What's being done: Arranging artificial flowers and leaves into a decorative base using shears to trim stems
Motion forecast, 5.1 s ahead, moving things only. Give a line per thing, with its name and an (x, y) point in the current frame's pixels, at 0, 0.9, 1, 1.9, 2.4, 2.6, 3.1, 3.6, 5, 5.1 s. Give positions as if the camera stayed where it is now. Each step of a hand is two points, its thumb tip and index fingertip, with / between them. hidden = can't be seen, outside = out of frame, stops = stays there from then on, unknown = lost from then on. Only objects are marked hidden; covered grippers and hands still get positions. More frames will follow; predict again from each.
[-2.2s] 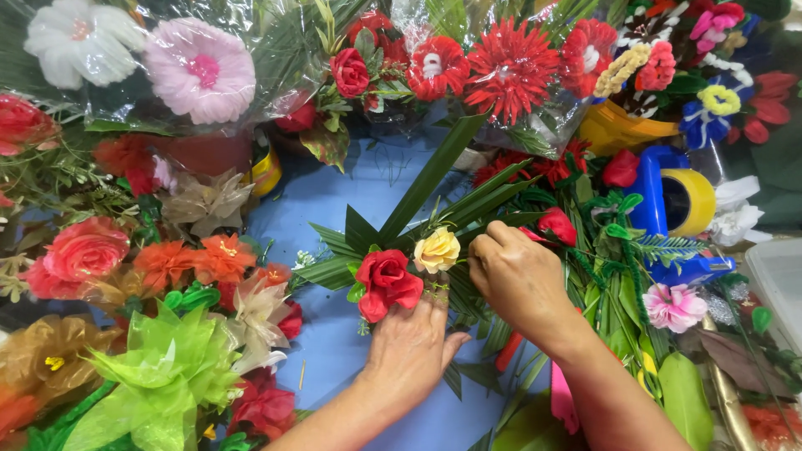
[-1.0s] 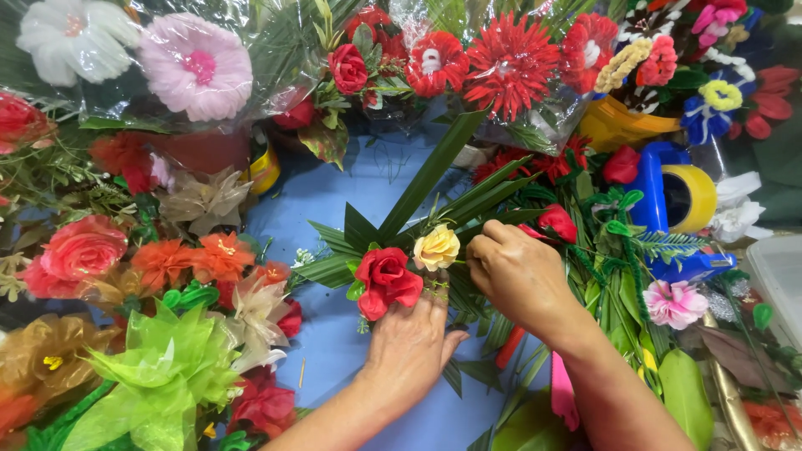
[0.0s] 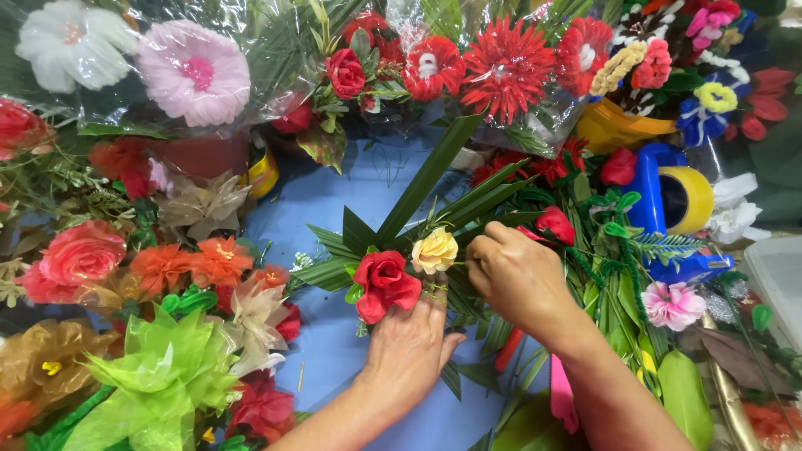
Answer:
right hand: (471, 260)/(478, 263) (475, 261)/(479, 265) (474, 261)/(478, 264) (463, 257)/(479, 268) (460, 258)/(476, 268) (459, 259)/(475, 269) (456, 265)/(468, 268) (482, 280)/(478, 232) (475, 260)/(479, 263) (474, 259)/(480, 264)

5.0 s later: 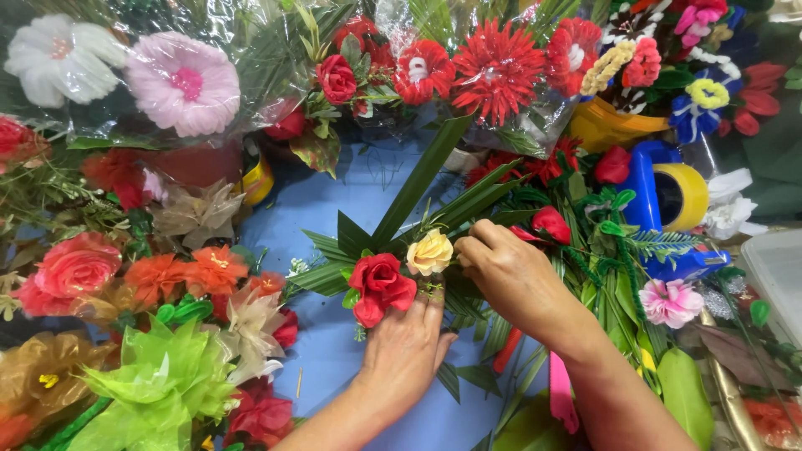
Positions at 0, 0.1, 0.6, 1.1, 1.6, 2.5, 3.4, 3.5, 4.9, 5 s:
left hand: (454, 336)/(437, 280) (455, 336)/(438, 281) (453, 335)/(437, 286) (454, 332)/(436, 287) (454, 331)/(435, 289) (475, 335)/(439, 272) stops
right hand: (470, 262)/(474, 265) (469, 261)/(475, 266) (465, 258)/(466, 256) (467, 257)/(475, 267) (465, 258)/(468, 259) (474, 278)/(467, 240) (463, 261)/(473, 258) (463, 261)/(472, 258) (488, 258)/(486, 240) (493, 257)/(493, 248)

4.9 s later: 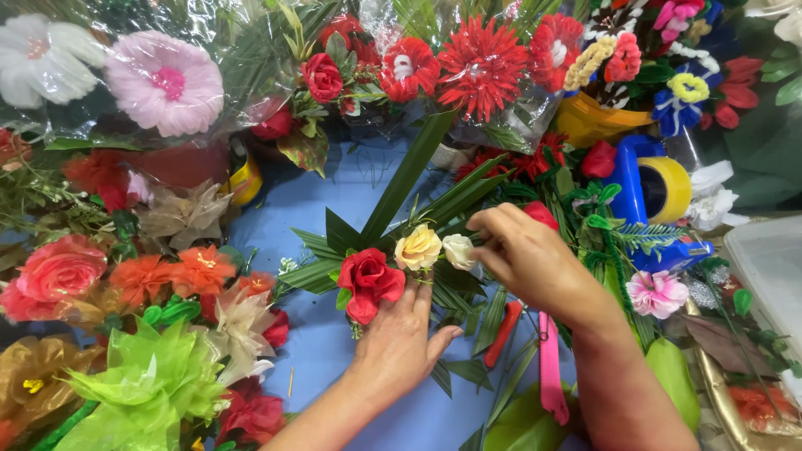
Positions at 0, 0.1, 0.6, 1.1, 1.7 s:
left hand: (460, 330)/(426, 269) (461, 330)/(426, 271) (459, 330)/(426, 266) (462, 347)/(436, 277) (409, 405)/(376, 346)
right hand: (476, 253)/(474, 235) (481, 252)/(481, 243) (477, 257)/(481, 243) (527, 236)/(537, 227) (570, 253)/(576, 241)

